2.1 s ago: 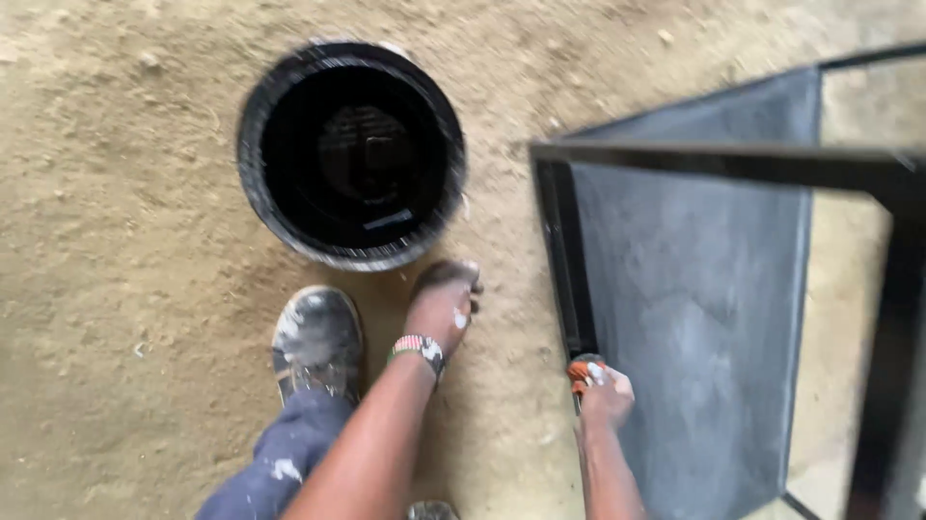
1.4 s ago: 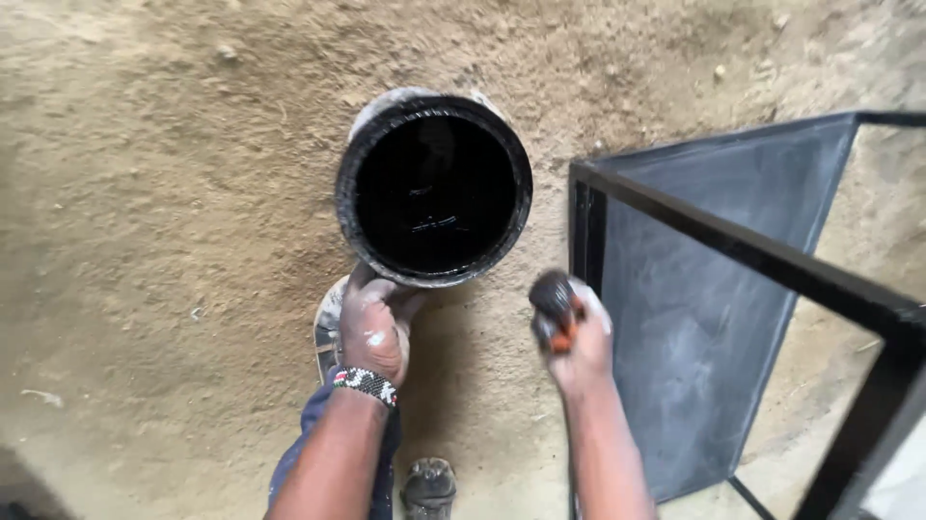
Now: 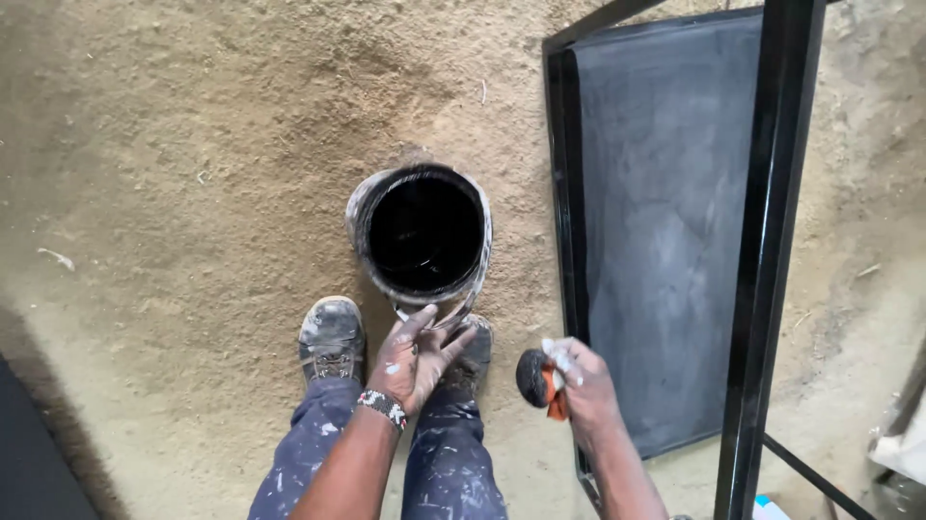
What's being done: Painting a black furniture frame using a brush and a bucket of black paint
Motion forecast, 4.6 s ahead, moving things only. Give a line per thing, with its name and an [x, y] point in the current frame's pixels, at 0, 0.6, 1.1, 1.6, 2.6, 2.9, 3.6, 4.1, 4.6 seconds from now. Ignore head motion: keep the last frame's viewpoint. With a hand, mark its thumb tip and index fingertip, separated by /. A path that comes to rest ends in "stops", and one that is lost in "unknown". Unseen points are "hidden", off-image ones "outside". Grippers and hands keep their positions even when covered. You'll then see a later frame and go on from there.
open can of black paint: [421, 231] [399, 237] stops
orange-handled paint brush: [543, 381] [531, 232] [533, 225] [528, 221] [449, 237] [425, 242] [391, 267] [376, 257] [387, 302]
left hand: [436, 314]/[436, 306] [530, 247]/[525, 236] [532, 253]/[530, 247] [522, 258]/[523, 251] [357, 329]/[356, 316] [351, 328]/[351, 310] [329, 322]/[348, 300] [318, 325]/[354, 301] [332, 346]/[373, 321]
right hand: [548, 345]/[548, 365] [538, 206]/[562, 175] [549, 199]/[564, 177] [540, 199]/[537, 201] [466, 235]/[469, 240] [442, 238]/[445, 245] [401, 261]/[394, 257] [381, 252]/[377, 259] [402, 293]/[406, 294]

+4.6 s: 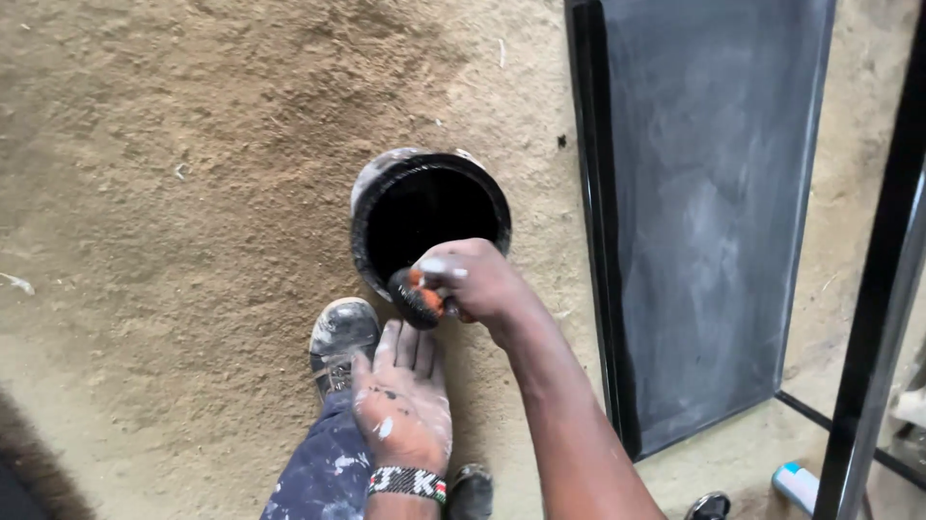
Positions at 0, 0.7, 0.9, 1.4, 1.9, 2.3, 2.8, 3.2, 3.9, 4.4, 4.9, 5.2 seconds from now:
orange-handled paint brush: [418, 296] [621, 436] [615, 403] [587, 225] [605, 298] [614, 436] [605, 448] [625, 440] [604, 450] [604, 376] [598, 444] [615, 459]
left hand: [358, 354]/[399, 320] [594, 376]/[582, 387] [572, 316]/[569, 318] [527, 264]/[533, 258] [566, 294]/[567, 290] [622, 380]/[615, 383] [622, 404]/[617, 399] [629, 387]/[622, 381] [640, 408]/[632, 400] [650, 376]/[650, 375] [650, 396]/[651, 395] [650, 416]/[647, 415]
right hand: [435, 285]/[441, 285] [627, 434]/[627, 433] [624, 405]/[620, 404] [601, 222]/[592, 225] [602, 298]/[600, 301] [616, 438]/[608, 437] [607, 447]/[604, 444] [620, 445]/[611, 439] [617, 459]/[604, 451] [614, 381]/[620, 369] [607, 453]/[602, 444] [619, 461]/[602, 463]

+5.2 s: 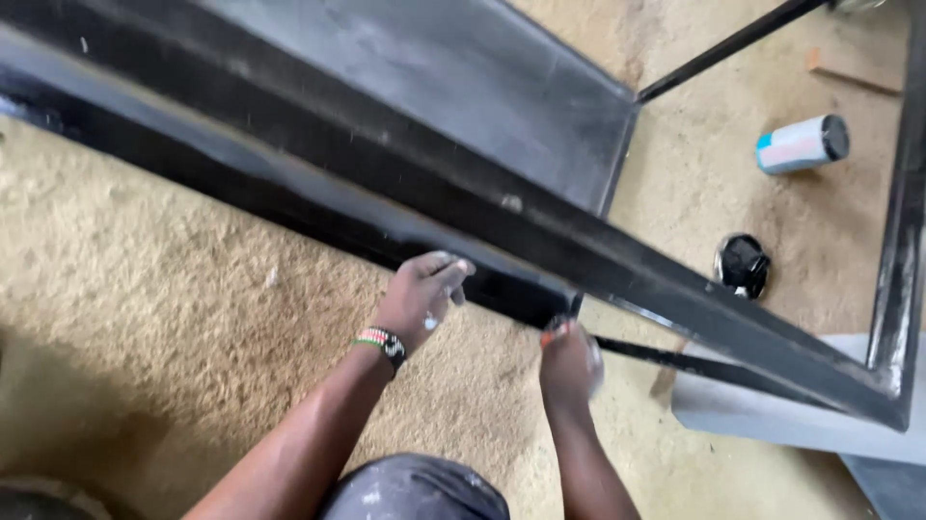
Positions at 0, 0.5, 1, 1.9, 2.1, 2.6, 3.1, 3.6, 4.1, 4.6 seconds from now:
orange-handled paint brush: [554, 331] [544, 323] [519, 356] [548, 352] [541, 335] [446, 304] [100, 254] outside outside outside
left hand: [461, 266]/[468, 266] [439, 259]/[446, 261] [428, 269]/[419, 300] [417, 261]/[425, 261] [398, 251]/[409, 249] [210, 264]/[228, 255] [109, 368]/[131, 365] outside outside outside
right hand: [556, 329]/[551, 348] [552, 319]/[552, 325] [521, 364]/[509, 345] [553, 354]/[550, 362] [540, 342]/[544, 340] [441, 310]/[448, 303] [92, 226]/[92, 243] outside [39, 314]/[52, 298] outside

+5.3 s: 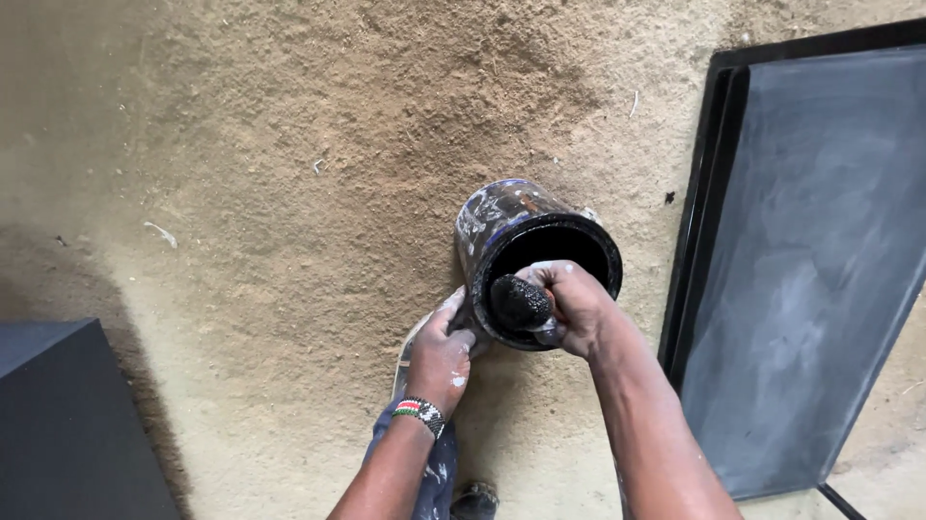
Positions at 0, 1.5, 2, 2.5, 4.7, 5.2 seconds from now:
open can of black paint: [537, 263] [686, 468] outside outside [917, 421] [917, 421]
orange-handled paint brush: [524, 302] outside outside outside [661, 513] [665, 502]
left hand: [476, 335]/[471, 289] outside/[626, 501] outside outside [794, 481]/[766, 449] [801, 397]/[786, 383]
right hand: [526, 291]/[537, 294] outside outside outside [666, 512]/[661, 514] [700, 389]/[701, 390]

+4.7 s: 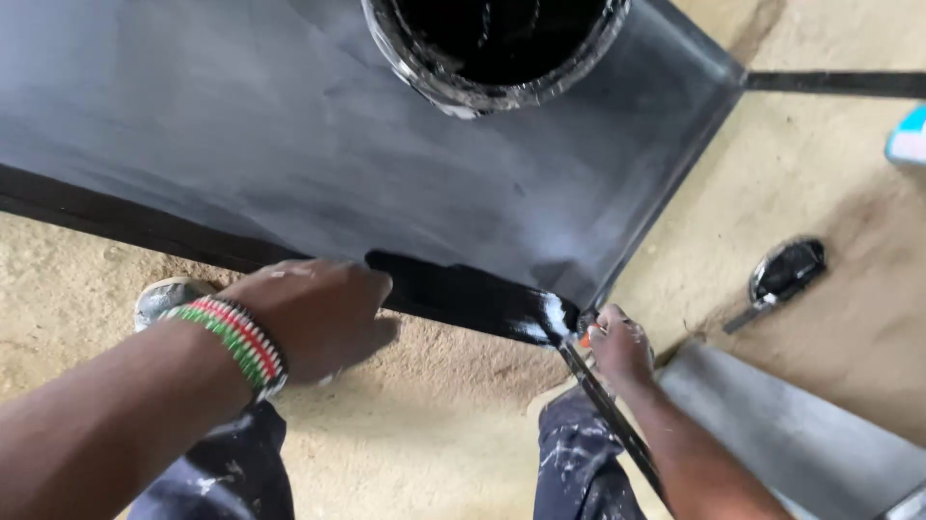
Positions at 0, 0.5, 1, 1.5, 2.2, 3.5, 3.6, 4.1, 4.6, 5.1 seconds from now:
orange-handled paint brush: [587, 329] [574, 321] [559, 312] [544, 303] [382, 249] [532, 16] [516, 16] [484, 30] [608, 324] [653, 206]
left hand: [398, 337]/[359, 323] [216, 284]/[182, 295] [69, 235]/[76, 235] [400, 320]/[383, 326] [345, 286]/[321, 296] [448, 211]/[412, 226] [451, 213]/[415, 228] [432, 223]/[406, 221] [510, 307]/[496, 303] [523, 286]/[517, 298]
right hand: [589, 324]/[592, 328] [342, 275]/[350, 271] [203, 203]/[212, 214] [547, 309]/[549, 306] [373, 249]/[381, 239] [533, 5]/outside [520, 5]/outside outside/[482, 0] [605, 316]/[619, 306] [652, 211]/[654, 212]

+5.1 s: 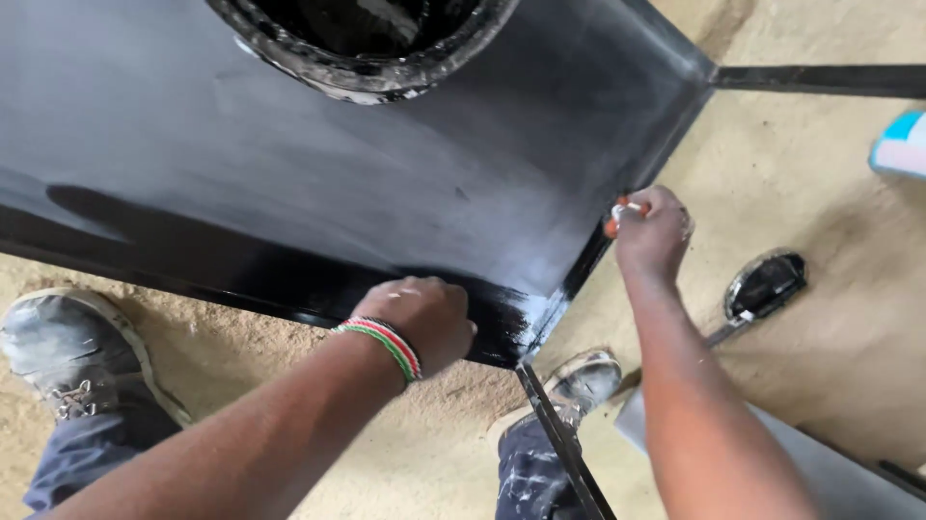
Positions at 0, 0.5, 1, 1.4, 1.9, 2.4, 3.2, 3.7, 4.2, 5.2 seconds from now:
orange-handled paint brush: [619, 215] [523, 354] [672, 152] [631, 208] [513, 356] [509, 364] [491, 371] [521, 343] [651, 165] [694, 151]
left hand: [454, 310]/[452, 322] [466, 319]/[453, 323] [553, 276]/[542, 271] [521, 262]/[505, 255] [491, 312]/[475, 310] [480, 339]/[461, 334] [482, 352]/[461, 340] [478, 350]/[453, 360] [520, 306]/[496, 320] [516, 270]/[497, 271]
right hand: [618, 221]/[620, 222] [530, 348]/[531, 349] [679, 151]/[680, 157] [645, 196]/[641, 200] [522, 352]/[516, 357] [515, 357]/[508, 353] [501, 371]/[499, 371] [528, 345]/[528, 358] [676, 169]/[682, 157] [700, 138]/[701, 154]

